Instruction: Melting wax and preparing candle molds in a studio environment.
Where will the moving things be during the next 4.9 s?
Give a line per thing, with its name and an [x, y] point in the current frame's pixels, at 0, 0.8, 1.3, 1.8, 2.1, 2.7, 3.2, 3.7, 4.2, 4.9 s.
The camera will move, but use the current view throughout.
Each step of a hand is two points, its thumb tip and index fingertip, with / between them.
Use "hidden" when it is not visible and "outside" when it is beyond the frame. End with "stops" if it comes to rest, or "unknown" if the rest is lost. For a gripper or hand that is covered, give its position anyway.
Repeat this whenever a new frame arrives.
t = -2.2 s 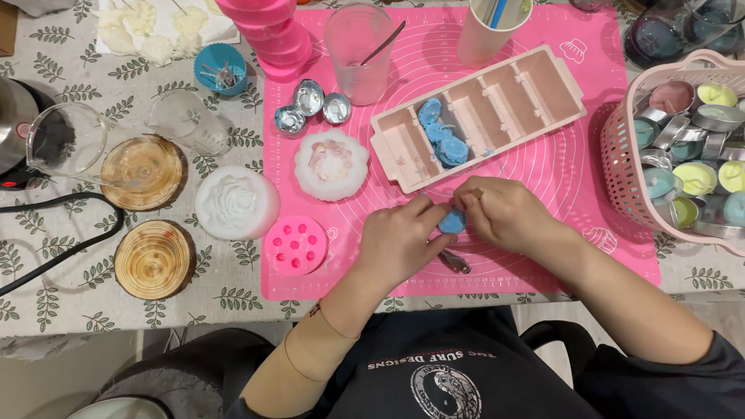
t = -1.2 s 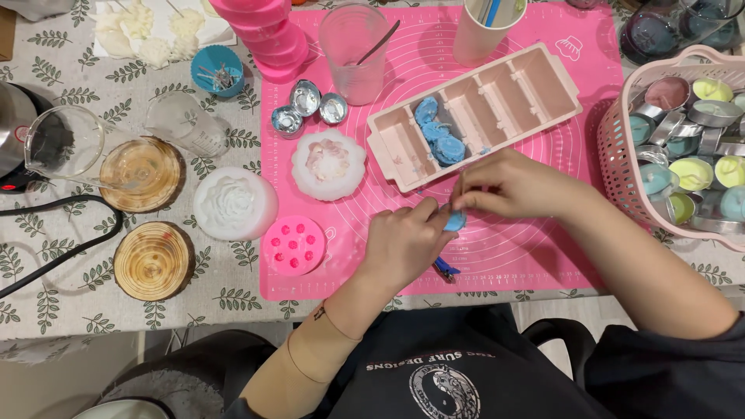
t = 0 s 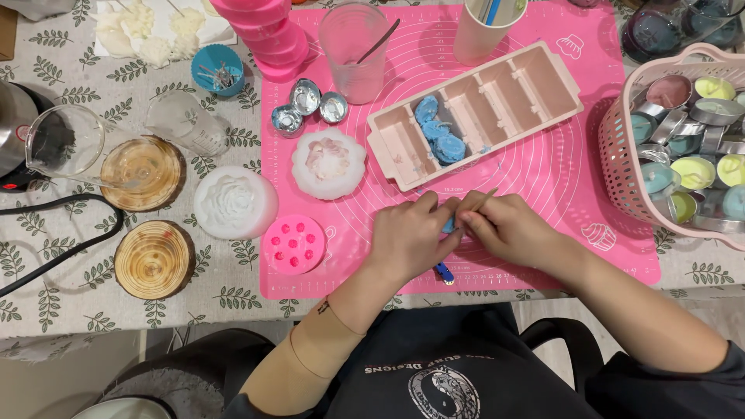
flat wooden stick: [484, 200] [489, 190] [492, 183] hidden hidden hidden [480, 190] [484, 189] [484, 214] [482, 204]
left hand: [458, 230]/[455, 203] [456, 233]/[456, 200] [456, 232]/[456, 206] [453, 232]/[454, 202] [452, 229]/[452, 202] [455, 231]/[451, 198] [450, 222]/[451, 194] [451, 222]/[443, 217] [446, 219]/[436, 222] [444, 246]/[442, 245]
right hand: [465, 217]/[463, 219] [464, 221]/[465, 223] [468, 200]/[471, 221] [460, 213]/[462, 209] [458, 206]/[457, 202] [464, 224]/[455, 212] [461, 203]/[469, 217] [468, 208]/[469, 206] [469, 220]/[468, 220] [466, 214]/[470, 215]

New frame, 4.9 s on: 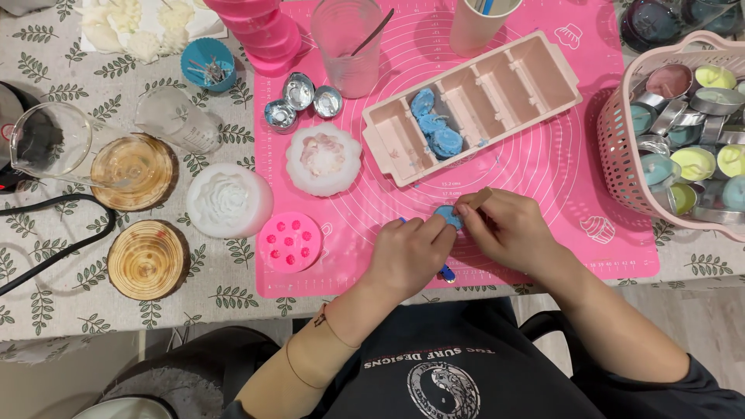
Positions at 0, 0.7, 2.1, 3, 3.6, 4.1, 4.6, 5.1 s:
flat wooden stick: [478, 199] [475, 187] hidden hidden hidden hidden [454, 211] [470, 207]
left hand: [440, 241]/[439, 241] [446, 236]/[446, 234] [445, 242]/[442, 204] [446, 243]/[442, 205] [445, 242]/[443, 205] [445, 241]/[439, 206] [447, 246]/[443, 210] [448, 246]/[446, 209]
right hand: [462, 210]/[467, 210] [459, 204]/[462, 203] [460, 216]/[464, 222] [487, 193]/[497, 229] [470, 212]/[489, 236] [473, 180]/[490, 215] [484, 137]/[494, 172] [497, 163]/[491, 190]

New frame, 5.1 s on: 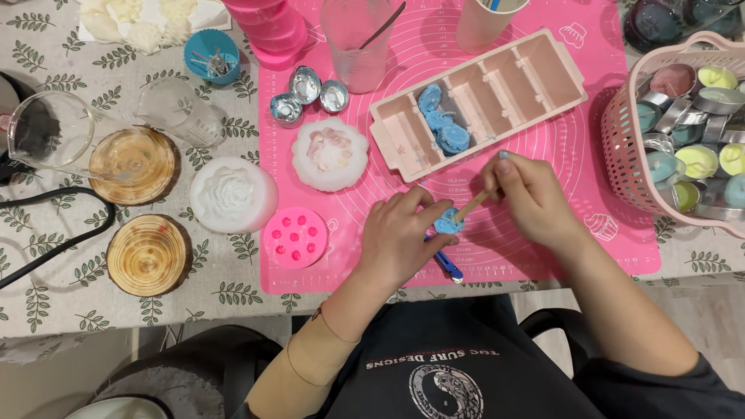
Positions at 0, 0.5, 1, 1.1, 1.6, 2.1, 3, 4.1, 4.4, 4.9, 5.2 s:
metal tealight cup with blue wax: [448, 221] [446, 224] [465, 159] [470, 126] [458, 87] [452, 92] [440, 86] [436, 84] [443, 79] stops
flat wooden stick: [473, 205] [478, 206] [505, 145] [510, 115] [490, 90] [476, 101] [476, 109] [476, 85] [471, 75] [473, 83] [469, 76]
left hand: [451, 244]/[449, 207] [449, 243]/[444, 214] [467, 183]/[471, 138] [467, 152]/[475, 104] [451, 111]/[469, 60] [445, 118]/[461, 71] [427, 103]/[428, 84] [418, 95]/[439, 71] [425, 93]/[451, 60] [433, 75]/[447, 64] [435, 83]/[453, 65]
right hand: [501, 161]/[494, 189] [507, 166]/[496, 191] [554, 101]/[536, 127] [562, 73]/[543, 99] [523, 76]/[514, 81] [493, 113]/[493, 98] [496, 110]/[494, 108] [499, 96]/[500, 86] [494, 98]/[485, 77] [495, 106]/[491, 81] [493, 98]/[484, 77]

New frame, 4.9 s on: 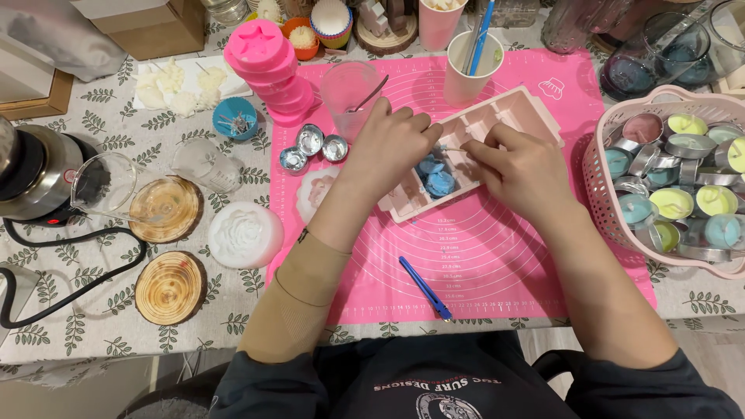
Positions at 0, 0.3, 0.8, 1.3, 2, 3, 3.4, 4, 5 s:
metal tealight cup with blue wax: [433, 149] [432, 147] [432, 143] [428, 143] [430, 141] [428, 144] [426, 148] [431, 133] [429, 153]
flat wooden stick: [452, 148] [448, 142] [449, 142] [450, 143] [444, 150] [435, 156] [441, 151] [449, 143] [439, 156]
left hand: [418, 142]/[430, 133] [420, 148]/[434, 134] [437, 163]/[435, 132] [419, 154]/[436, 129] [426, 142]/[432, 131] [412, 145]/[420, 137] [409, 149]/[409, 143] [420, 141]/[437, 116] [415, 166]/[440, 140]
right hand: [472, 166]/[466, 146] [471, 159]/[460, 142] [468, 159]/[458, 143] [466, 156]/[461, 140] [460, 164]/[455, 147] [452, 168]/[448, 154] [450, 162]/[448, 154] [463, 152]/[456, 139] [463, 170]/[450, 154]

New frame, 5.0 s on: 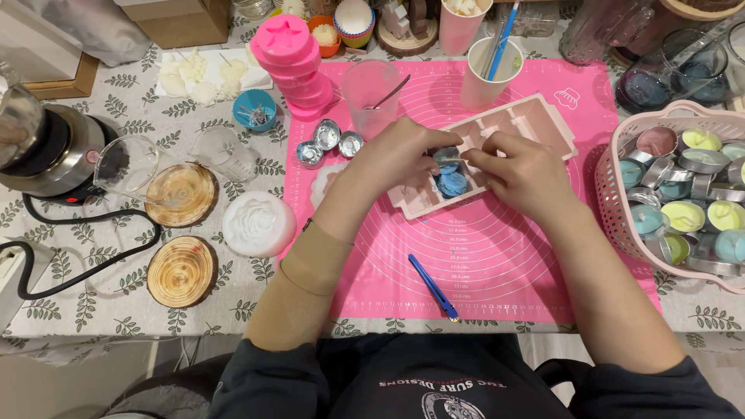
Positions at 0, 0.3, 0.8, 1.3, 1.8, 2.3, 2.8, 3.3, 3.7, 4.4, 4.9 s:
metal tealight cup with blue wax: [446, 156] [445, 153] [446, 149] [441, 144] [436, 140] [428, 141] [312, 140] [310, 146] [319, 140] stops
flat wooden stick: [455, 159] [453, 164] [458, 158] [460, 169] [465, 176] [461, 181] [443, 185] [381, 223] [394, 226] [395, 215] [395, 215]
left hand: [430, 168]/[458, 143] [430, 165]/[451, 136] [424, 184]/[450, 143] [433, 153]/[442, 131] [435, 156]/[434, 128] [427, 159]/[419, 129] [312, 154]/[300, 132] [310, 158]/[289, 146] [268, 241]/[243, 221] [217, 320]/[210, 316] [217, 305]/[211, 301]
right hand: [479, 174]/[467, 157] [486, 172]/[474, 159] [476, 170]/[467, 158] [494, 188]/[477, 170] [488, 203]/[482, 181] [489, 207]/[482, 190] [465, 194]/[464, 185] [413, 236]/[397, 215] [421, 236]/[416, 219] [481, 149]/[476, 159] [422, 72]/[417, 57]

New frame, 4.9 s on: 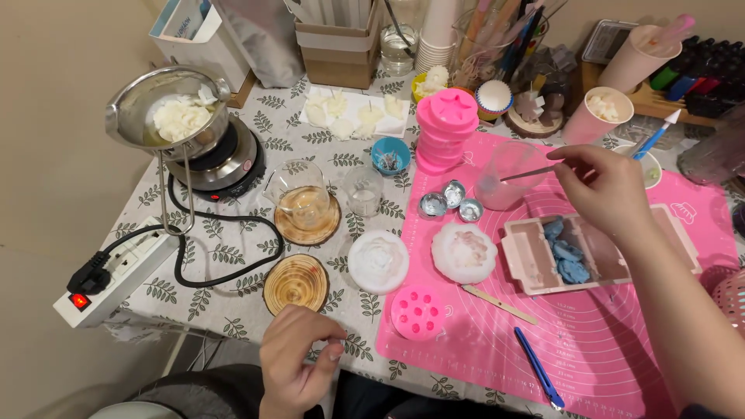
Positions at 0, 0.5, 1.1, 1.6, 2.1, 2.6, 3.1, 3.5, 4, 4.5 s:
pink spatula with wooden handle: hidden outside outside outside [467, 62] [318, 245] [247, 24] outside [156, 11] [166, 19]
left hand: [343, 339]/[336, 332] [322, 329]/[314, 321] [299, 323]/[296, 317] [290, 312]/[287, 309] [376, 277]/[347, 223] [350, 251]/[372, 244] [196, 213]/[180, 206] [186, 191]/[216, 200] [186, 193]/[212, 220] [191, 213]/[210, 246]
right hand: [560, 170]/[557, 155] [560, 27]/[568, 22] outside outside unknown

